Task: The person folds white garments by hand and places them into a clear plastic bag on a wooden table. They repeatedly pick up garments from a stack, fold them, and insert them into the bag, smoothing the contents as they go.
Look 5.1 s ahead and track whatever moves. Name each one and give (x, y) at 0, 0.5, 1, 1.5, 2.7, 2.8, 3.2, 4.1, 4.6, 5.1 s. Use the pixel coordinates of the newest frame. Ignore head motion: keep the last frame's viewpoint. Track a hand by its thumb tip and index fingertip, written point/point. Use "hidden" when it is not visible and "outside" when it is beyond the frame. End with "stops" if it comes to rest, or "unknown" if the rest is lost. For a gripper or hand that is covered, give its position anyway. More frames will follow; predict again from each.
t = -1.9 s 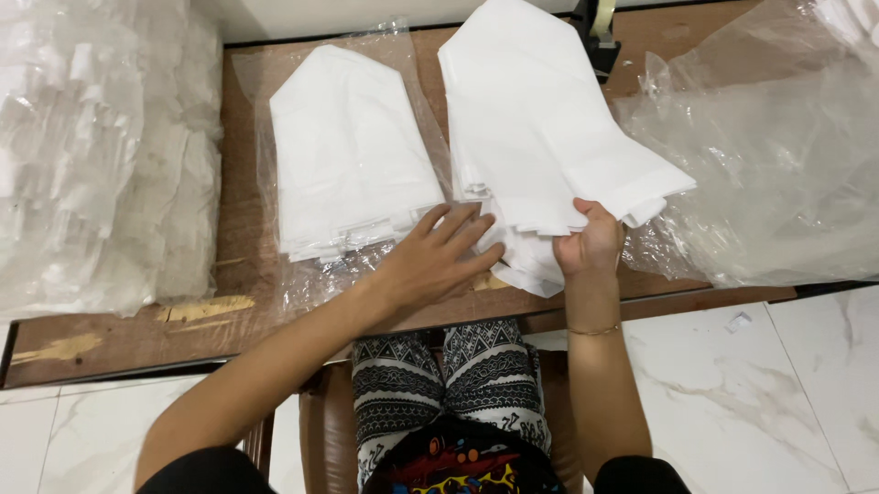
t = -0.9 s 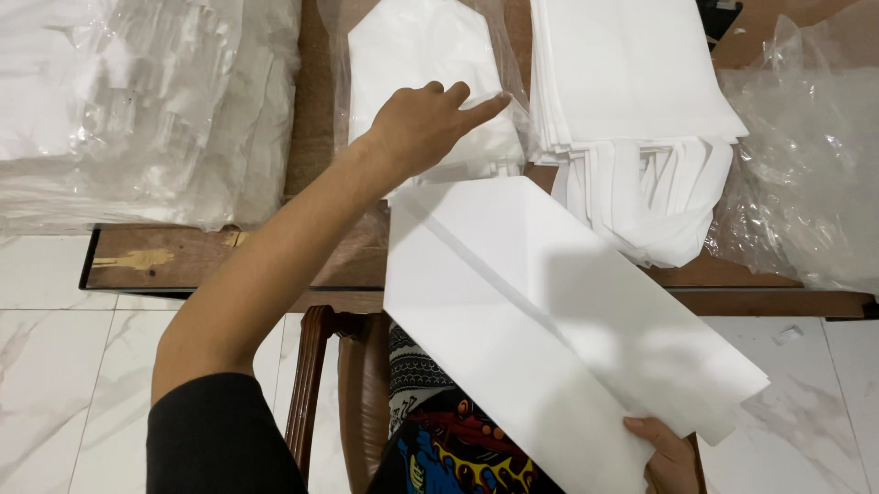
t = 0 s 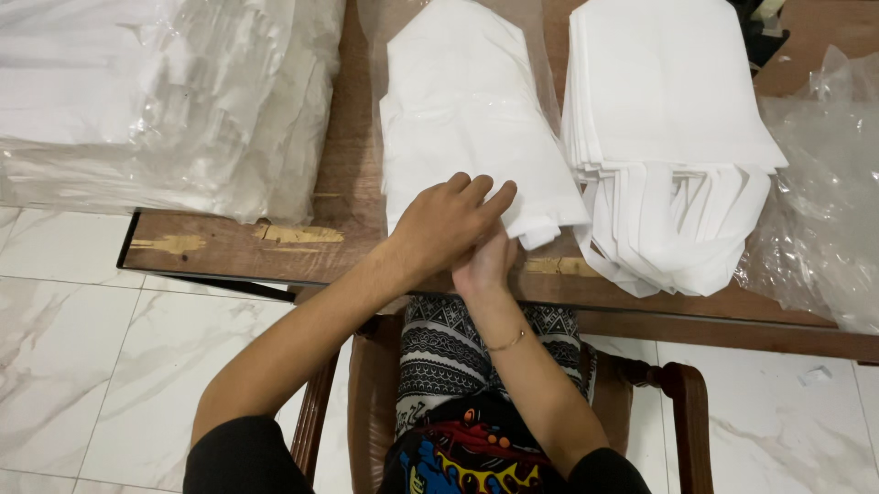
white fabric tote bag: (474, 158) (464, 94) (464, 100) (465, 98) (466, 101) (467, 100) (466, 98) (466, 89) (462, 97) (458, 90)
left hand: (477, 210)/(511, 189) (465, 251)/(491, 207) (481, 217)/(494, 199) (488, 232)/(497, 217) (489, 245)/(500, 234) (489, 245)/(499, 235) (489, 242)/(500, 231) (372, 75)/(365, 83) (398, 42)/(398, 52) (398, 46)/(369, 44)
right hand: (480, 220)/(492, 205) (453, 162)/(469, 171) (487, 165)/(461, 171) (467, 174)/(456, 180) (487, 222)/(492, 180) (494, 208)/(498, 171) (489, 206)/(496, 174) (565, 50)/(553, 47) (510, 12)/(519, 27) (524, 37)/(546, 30)

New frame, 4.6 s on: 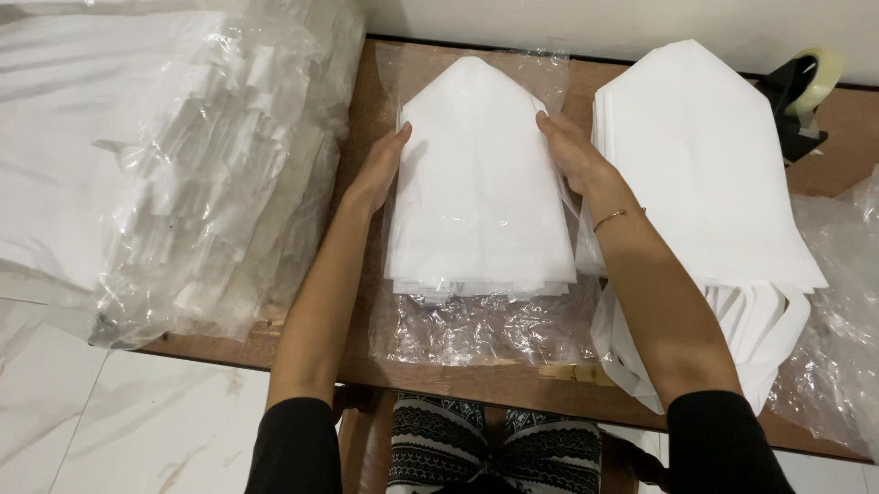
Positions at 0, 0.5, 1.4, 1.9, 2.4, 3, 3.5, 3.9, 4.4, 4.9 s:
white fabric tote bag: (698, 167) (698, 167) (698, 167) (698, 167) (698, 167) (705, 174) (741, 195) (776, 197) (782, 209) (782, 202)
left hand: (412, 118)/(410, 121) (413, 136)/(380, 120) (477, 335)/(475, 326) (484, 348)/(477, 340) (491, 363)/(491, 350) (654, 244)/(623, 202) (669, 231)/(640, 209) (715, 244)/(684, 179) (699, 289)/(701, 191) (663, 240)/(692, 235)
right hand: (535, 105)/(541, 112) (548, 133)/(571, 120) (437, 337)/(446, 323) (430, 342)/(438, 330) (459, 390)/(465, 378) (768, 251)/(807, 242) (855, 238)/(871, 232) outside (846, 321)/outside (841, 282)/outside

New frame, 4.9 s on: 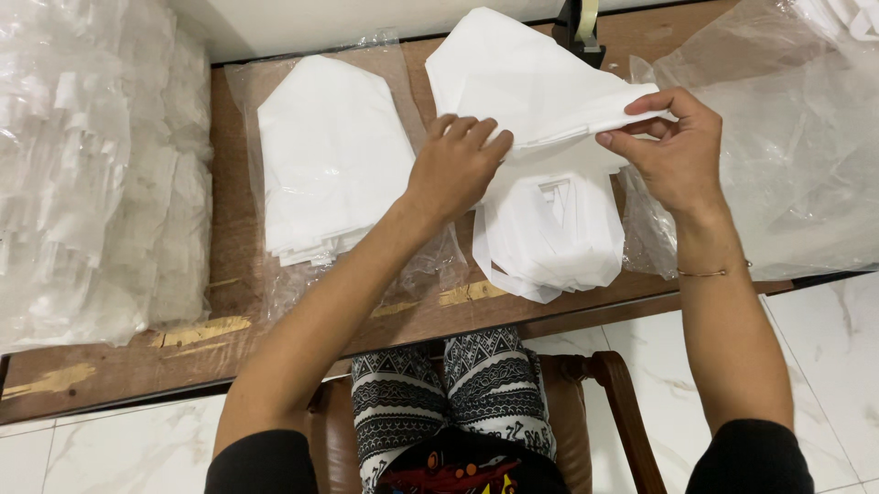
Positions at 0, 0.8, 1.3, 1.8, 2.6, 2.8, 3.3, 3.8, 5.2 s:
white fabric tote bag: (543, 93) (557, 153) (592, 183) (489, 319) (430, 311) (393, 264) (345, 173) (332, 147) (338, 145)
clear plastic packing bag: (341, 178) (341, 178) (341, 178) (321, 145) (333, 170) (332, 172) (329, 177) (320, 172) (309, 170)
left hand: (482, 154)/(497, 141) (548, 234)/(550, 223) (382, 316)/(399, 295) (327, 236)/(342, 187) (357, 255)/(419, 239) (357, 262)/(413, 243) (348, 301)/(380, 234) (357, 279)/(371, 253) (374, 289)/(374, 278)
right hand: (598, 138)/(629, 117) (563, 203)/(578, 206) (611, 258)/(601, 243) (587, 413)/(568, 394) (461, 396)/(454, 398) (410, 345)/(410, 346) (350, 225)/(351, 214) (343, 183)/(320, 199) (357, 236)/(347, 219)

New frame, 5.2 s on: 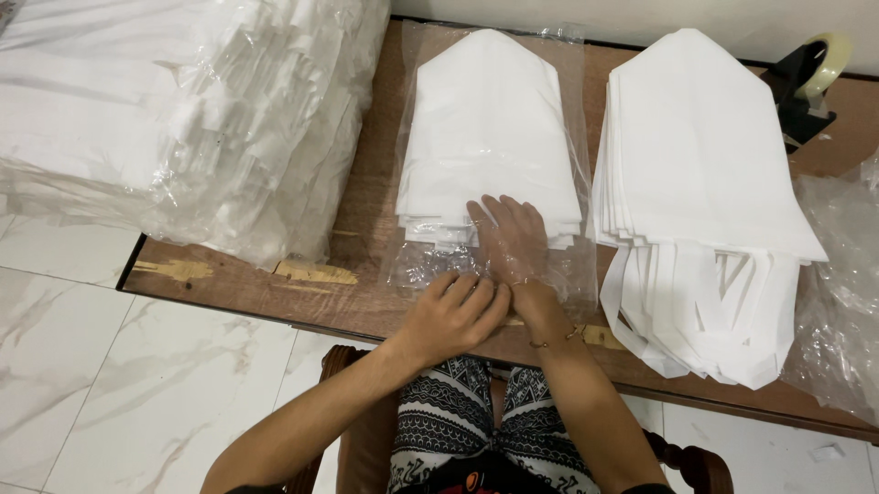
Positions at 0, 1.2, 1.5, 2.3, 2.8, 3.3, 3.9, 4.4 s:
white fabric tote bag: (700, 147) (700, 147) (700, 147) (700, 147) (700, 147) (708, 152) (772, 136) (755, 182)
left hand: (504, 303)/(506, 291) (416, 166)/(408, 159) (473, 269)/(443, 188) (497, 282)/(495, 275) (559, 313)/(566, 273) (666, 208)/(635, 176) (686, 191)/(719, 172) (743, 255)/(752, 248)
right hand: (480, 233)/(474, 212) (581, 191)/(584, 181) (595, 243)/(591, 233) (461, 264)/(463, 256) (628, 319)/(600, 300) (775, 235)/(812, 223) outside (823, 215)/(768, 222)

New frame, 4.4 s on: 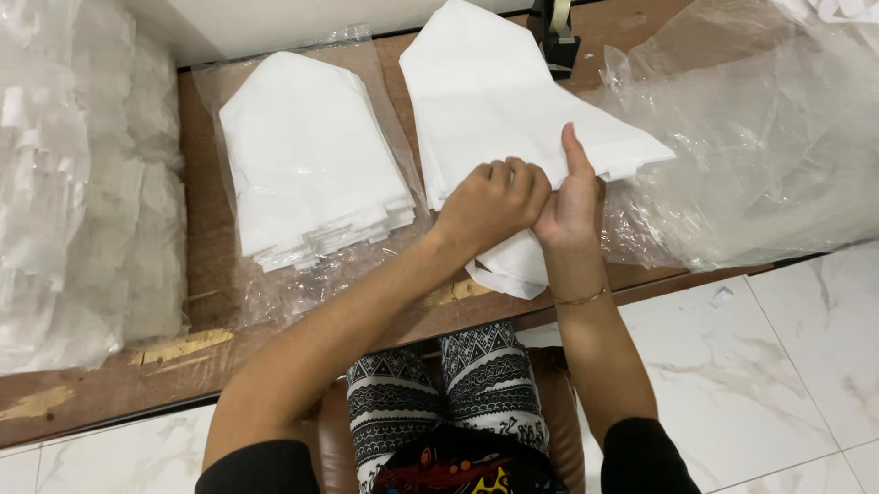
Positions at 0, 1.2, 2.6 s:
white fabric tote bag: (515, 117) (459, 368) (316, 146)
clear plastic packing bag: (313, 178) (308, 160) (306, 180)
left hand: (525, 179)/(527, 172) (317, 241)/(388, 204) (326, 277)/(349, 254)
right hand: (562, 126)/(550, 144) (538, 431)/(538, 396) (335, 169)/(343, 187)

